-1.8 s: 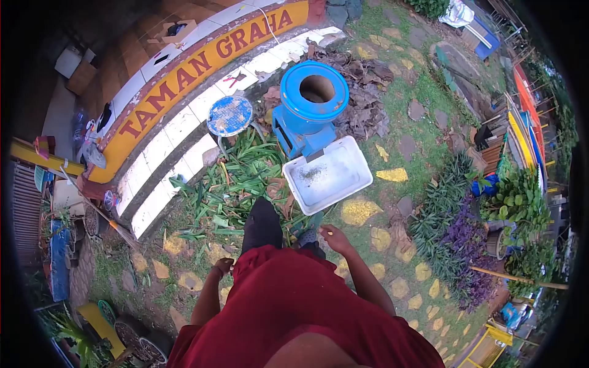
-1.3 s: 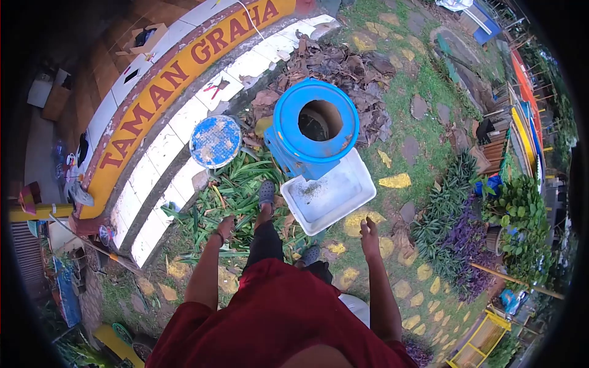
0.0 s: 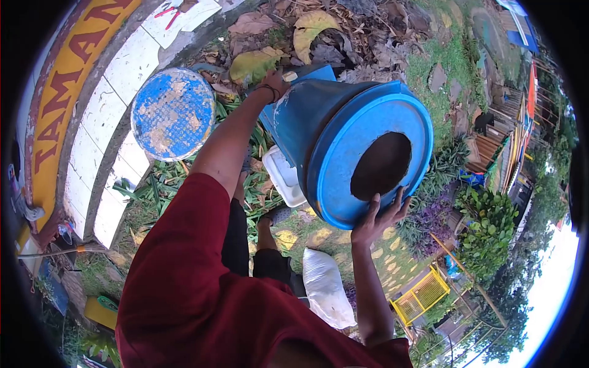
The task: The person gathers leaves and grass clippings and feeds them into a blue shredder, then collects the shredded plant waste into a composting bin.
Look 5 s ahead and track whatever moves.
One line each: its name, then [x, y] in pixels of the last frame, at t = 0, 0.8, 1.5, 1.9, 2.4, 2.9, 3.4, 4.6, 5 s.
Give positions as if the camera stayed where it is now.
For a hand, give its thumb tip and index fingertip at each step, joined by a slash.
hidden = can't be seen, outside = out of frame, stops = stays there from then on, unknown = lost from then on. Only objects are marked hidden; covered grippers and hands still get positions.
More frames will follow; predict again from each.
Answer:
left hand: [290, 83]/[283, 72] [299, 81]/[294, 77] [252, 170]/[252, 163] [228, 264]/[223, 263] [260, 255]/[258, 247] [244, 266]/[241, 265] [247, 281]/[243, 276] [234, 319]/[230, 315] [209, 323]/[209, 318]
right hand: [380, 196]/[404, 189] [389, 201]/[412, 193] [394, 212]/[419, 206] [396, 234]/[423, 218] [359, 264]/[367, 246] [335, 281]/[338, 273] [337, 291]/[340, 282] [311, 295]/[314, 284] [266, 316]/[268, 305]

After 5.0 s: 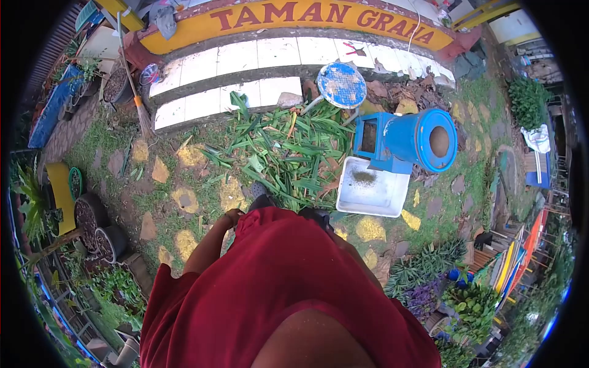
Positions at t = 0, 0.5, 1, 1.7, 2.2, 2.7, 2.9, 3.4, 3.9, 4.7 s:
bunch of long green leaves: hidden hidden hidden [312, 145] [326, 127] [395, 122] [423, 134] [452, 144] hidden hidden
left hand: [246, 215]/[244, 216] [234, 198]/[235, 198] [271, 204]/[272, 203] [287, 185]/[278, 184] [320, 106]/[324, 116] [389, 92]/[392, 103] [408, 109]/[414, 126] [300, 174]/[297, 175] [292, 191]/[291, 187] [268, 202]/[269, 201]
right hand: [326, 227]/[320, 231] [311, 178]/[318, 174] [317, 128]/[316, 115] [312, 150]/[316, 148] [336, 132]/[346, 113] [387, 142]/[386, 137] [429, 157]/[429, 159] [459, 156]/[461, 157] [381, 128]/[381, 121] [306, 151]/[309, 134]

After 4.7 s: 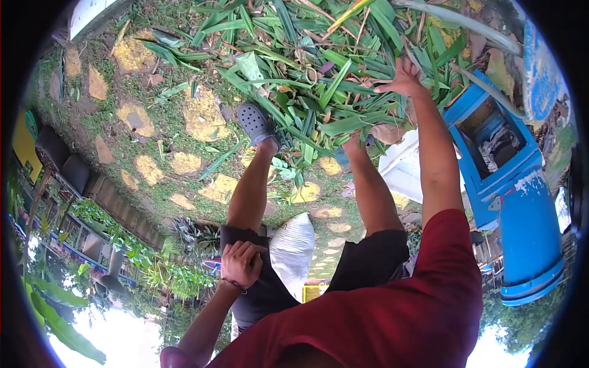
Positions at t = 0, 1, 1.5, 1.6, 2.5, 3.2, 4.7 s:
bunch of broad green leaves with a dry stalk: hidden [400, 170] hidden hidden [521, 345] [532, 289] hidden
left hand: [257, 255]/[260, 253] [281, 278]/[284, 269] [275, 362]/[269, 346] outside/[277, 352] [316, 353]/[302, 333] [363, 367]/[357, 352] [218, 342]/[207, 322]
right hand: [375, 90]/[395, 53] [424, 244]/[449, 182] unknown

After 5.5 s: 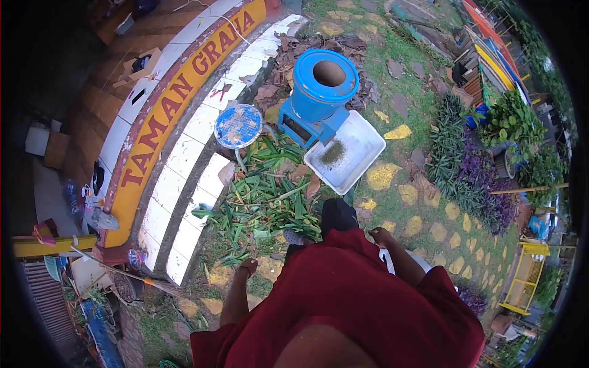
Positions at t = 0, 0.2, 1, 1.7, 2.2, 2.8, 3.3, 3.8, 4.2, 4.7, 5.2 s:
left hand: [259, 263]/[256, 266] [254, 249]/[254, 251] [355, 243]/[349, 244] [387, 181]/[382, 184] [394, 135]/[392, 138] [419, 124]/[417, 129] [401, 75]/[400, 78] [401, 82]/[401, 82] [394, 80]/[393, 80] stops
right hand: [367, 232]/[371, 234] [371, 240]/[372, 237] [438, 264]/[437, 263] [445, 220]/[443, 218] [456, 163]/[454, 165] [456, 87]/[456, 88] [409, 69]/[409, 70] [358, 63]/[355, 63] [336, 74]/[335, 69] [331, 76]/[331, 72] [352, 60]/[355, 60]

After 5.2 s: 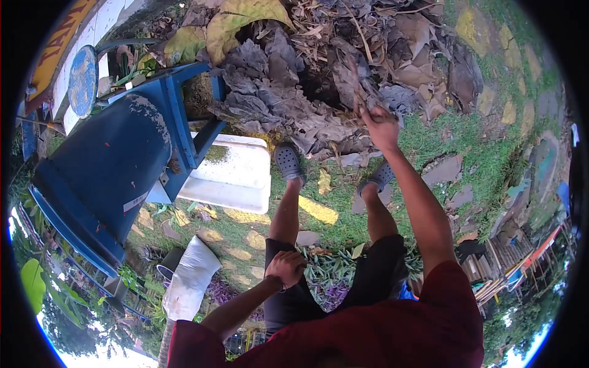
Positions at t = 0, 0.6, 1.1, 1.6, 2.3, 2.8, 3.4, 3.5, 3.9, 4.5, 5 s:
bunch of dry brown leaves: [352, 81] [355, 87] [343, 91] [257, 89] [263, 105] [276, 31] hidden [57, 281] [56, 243] [66, 207] [66, 222]
left hand: [301, 267]/[302, 264] [303, 267]/[303, 266] [304, 265]/[304, 263] [299, 262]/[299, 259] [301, 265]/[301, 263] [300, 269]/[304, 264] [83, 323]/[77, 311] [74, 314]/[69, 298] [65, 276]/[60, 260] [82, 249]/[86, 237] [110, 308]/[109, 293]
right hand: [364, 111]/[372, 119] [402, 135]/[425, 120] [340, 100]/[356, 96] [261, 111]/[250, 78] [289, 117]/[287, 98] outside unknown

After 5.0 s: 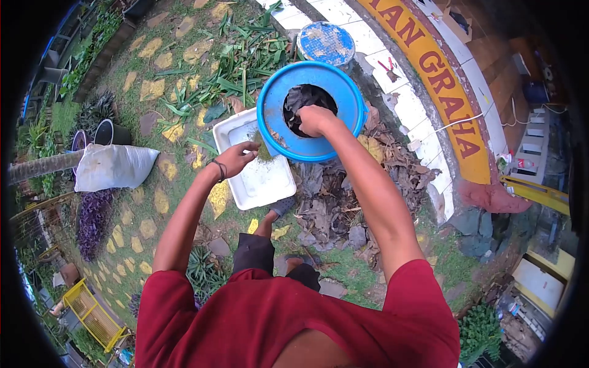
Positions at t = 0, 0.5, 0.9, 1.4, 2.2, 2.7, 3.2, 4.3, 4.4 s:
bunch of dry brown leaves: [308, 103] [311, 118] [311, 118] [311, 118] hidden hidden hidden hidden hidden
left hand: [257, 153]/[259, 146] [262, 246]/[262, 242] [257, 227]/[255, 226] [279, 234]/[275, 227] [271, 231]/[266, 227] [279, 229]/[270, 223] [281, 233]/[272, 227] [276, 251]/[271, 247] [282, 258]/[278, 254]
right hand: [313, 125]/[309, 122] [363, 224]/[364, 222] [334, 304]/[334, 300] [328, 305]/[328, 300] [340, 292]/[338, 288] [350, 283]/[346, 279] [359, 273]/[352, 270] [342, 309]/[336, 304] [328, 304]/[324, 303]

